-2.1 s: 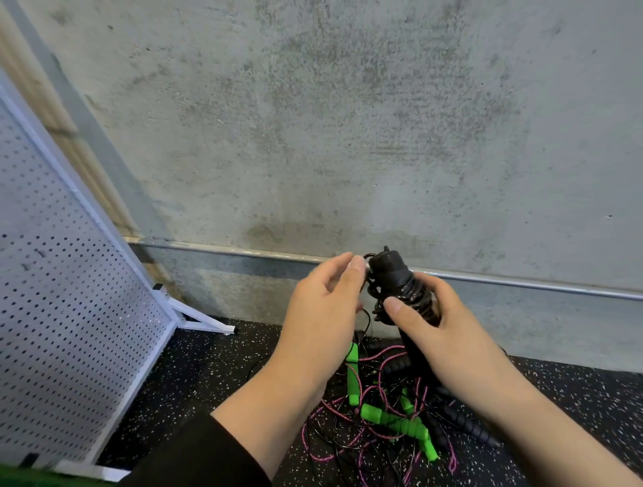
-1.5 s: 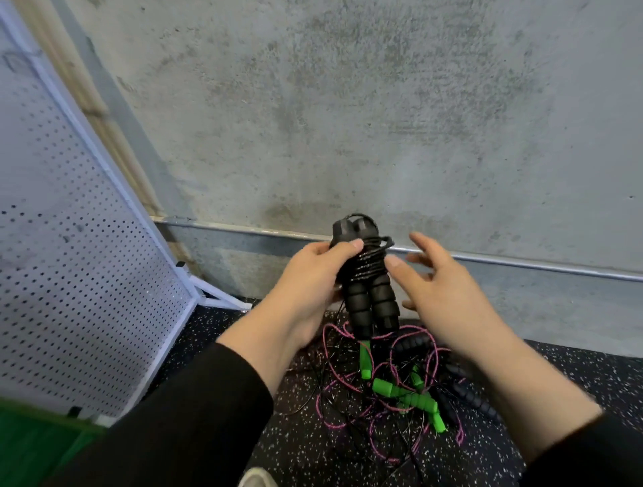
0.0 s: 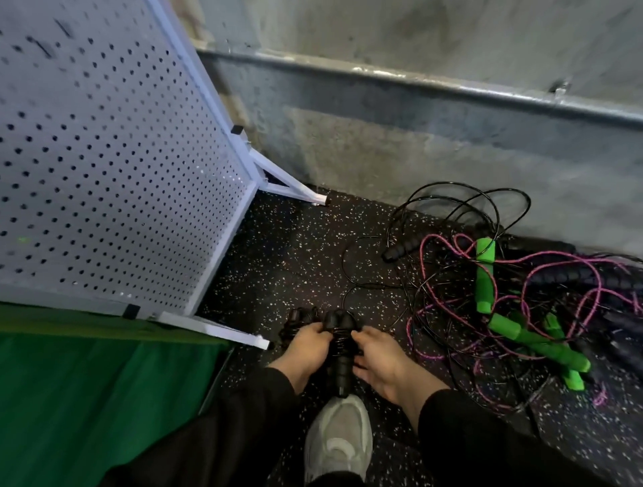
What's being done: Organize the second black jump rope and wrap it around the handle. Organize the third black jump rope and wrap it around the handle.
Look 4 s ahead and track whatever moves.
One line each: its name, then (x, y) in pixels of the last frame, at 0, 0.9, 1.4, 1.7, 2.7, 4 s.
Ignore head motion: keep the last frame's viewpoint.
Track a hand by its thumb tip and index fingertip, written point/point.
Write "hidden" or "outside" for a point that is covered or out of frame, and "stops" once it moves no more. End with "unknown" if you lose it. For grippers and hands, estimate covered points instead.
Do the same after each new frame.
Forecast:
black jump rope with ribbed foam handles: (341, 349) (344, 346) (349, 374) stops
black jump rope with ribbed foam handles: (472, 206) (472, 206) (472, 206) (472, 206) (461, 214) outside
left hand: (328, 339)/(341, 339) (333, 326)/(333, 318) (449, 233)/(430, 229) (593, 197)/(550, 204) (479, 220)/(465, 224) unknown
right hand: (352, 335)/(355, 328) (352, 339)/(353, 330) (499, 263)/(488, 277) outside/(615, 236) (495, 227)/(485, 227) unknown

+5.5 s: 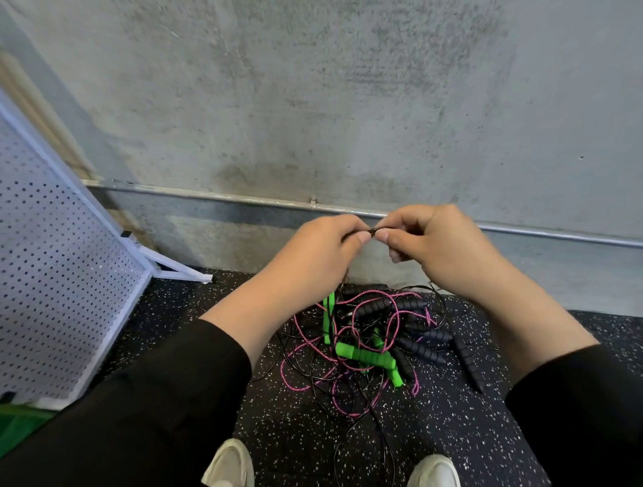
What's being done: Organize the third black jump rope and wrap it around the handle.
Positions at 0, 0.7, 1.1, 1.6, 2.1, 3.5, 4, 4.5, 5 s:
black jump rope with ribbed foam handles: (373, 232) (376, 216) (344, 181) (387, 190) (345, 217) (329, 251) (371, 240) (413, 218) (527, 185)
left hand: (364, 233)/(371, 237) (362, 223)/(370, 209) (240, 143)/(260, 153) (379, 287)/(367, 255) (346, 227)/(352, 249) (339, 191)/(342, 210) (301, 198)/(298, 173) (360, 243)/(349, 263) (319, 248)/(315, 264)
right hand: (377, 232)/(377, 241) (384, 223)/(383, 233) (389, 252)/(397, 265) (390, 200)/(387, 207) (418, 172)/(404, 177) (380, 192)/(365, 211) (354, 251)/(359, 250) (369, 209)/(376, 198) (480, 176)/(496, 172)

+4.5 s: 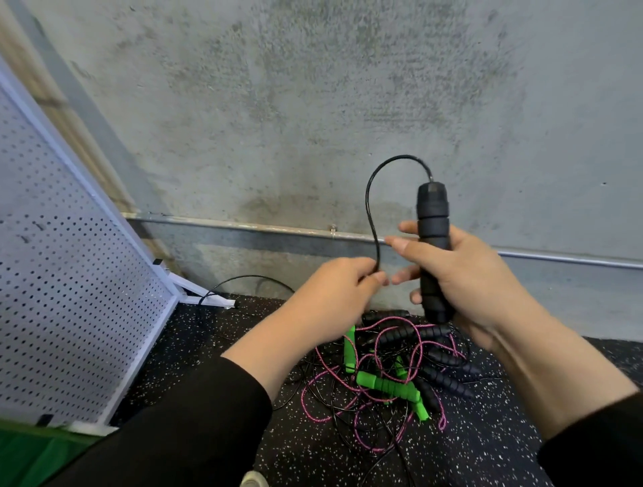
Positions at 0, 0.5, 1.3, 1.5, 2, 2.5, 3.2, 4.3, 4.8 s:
black jump rope with ribbed foam handles: (434, 249) (547, 217) (507, 235) (434, 256) (548, 220) (464, 246) (409, 257) (462, 237) (404, 266)
left hand: (382, 273)/(372, 294) (342, 278)/(338, 293) (327, 254)/(336, 266) (378, 275)/(372, 297) (313, 273)/(317, 286) (335, 248)/(340, 260) (351, 267)/(364, 283) (348, 278)/(347, 274) (307, 199)/(329, 229)
right hand: (391, 242)/(397, 231) (499, 209)/(515, 205) (463, 221)/(471, 221) (390, 248)/(405, 240) (498, 208)/(514, 202) (436, 208)/(440, 218) (372, 260)/(374, 238) (423, 218)/(433, 215) (368, 276)/(371, 256)

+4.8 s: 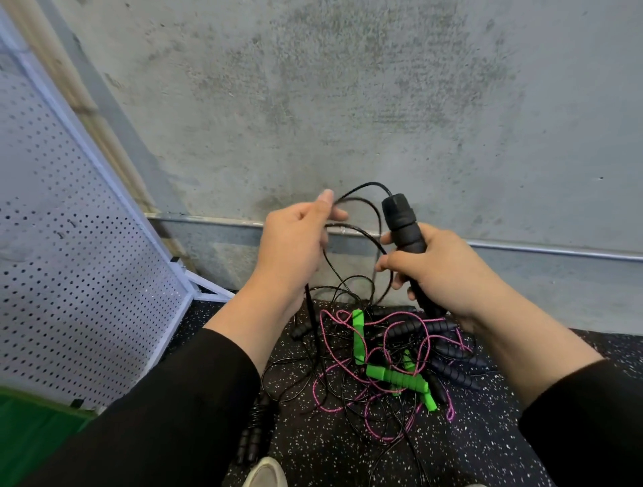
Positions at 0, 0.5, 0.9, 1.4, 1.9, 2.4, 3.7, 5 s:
black jump rope with ribbed foam handles: (412, 251) (419, 237) (436, 230) (418, 242) (410, 253) (407, 256) (397, 251) (451, 242)
left hand: (324, 191)/(343, 218) (386, 292)/(386, 273) (377, 242)/(385, 259) (323, 200)/(344, 202) (291, 181)/(305, 185) (303, 178)/(319, 184) (301, 177)/(316, 181) (400, 265)/(394, 268)
right hand: (379, 261)/(382, 243) (384, 236)/(388, 222) (394, 227)/(409, 216) (387, 247)/(393, 234) (383, 263)/(388, 248) (381, 266)/(386, 251) (366, 264)/(373, 249) (427, 205)/(432, 206)

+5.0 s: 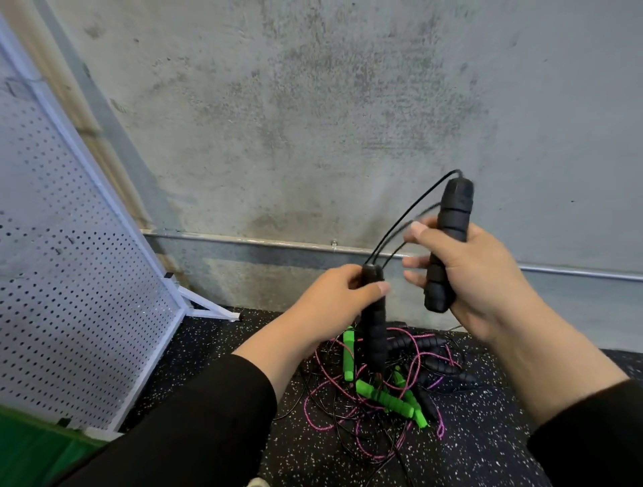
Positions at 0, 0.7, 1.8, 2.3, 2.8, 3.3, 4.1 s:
black jump rope with ribbed foam handles: (432, 261) (381, 304) (395, 279) (400, 278) (422, 246) (395, 258) (398, 265)
left hand: (386, 282)/(381, 285) (365, 262)/(367, 279) (373, 225)/(377, 254) (337, 216)/(366, 227) (377, 241)/(387, 262) (377, 263)/(384, 273) (378, 245)/(367, 271)
right hand: (410, 227)/(414, 227) (379, 292)/(371, 284) (404, 254)/(361, 275) (411, 254)/(366, 275) (439, 229)/(391, 241) (392, 265)/(389, 247) (420, 250)/(377, 274)

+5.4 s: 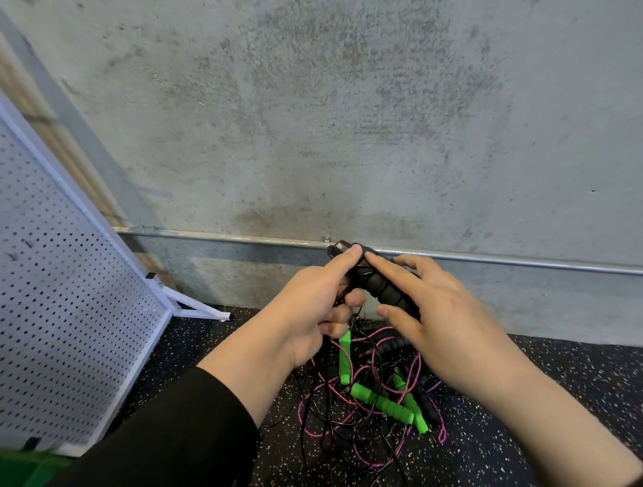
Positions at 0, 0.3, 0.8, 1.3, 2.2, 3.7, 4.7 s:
black jump rope with ribbed foam handles: (382, 281) (407, 293) (414, 290) (417, 271) (399, 275) (390, 265) (377, 272)
left hand: (362, 247)/(367, 276) (375, 258)/(386, 287) (381, 271)/(369, 301) (373, 253)/(384, 302) (359, 236)/(357, 272) (349, 236)/(350, 263) (357, 235)/(357, 279)
right hand: (375, 309)/(369, 244) (420, 250)/(399, 277) (402, 283)/(396, 279) (401, 288)/(408, 249) (427, 255)/(376, 280) (425, 254)/(377, 277) (377, 307)/(375, 249)

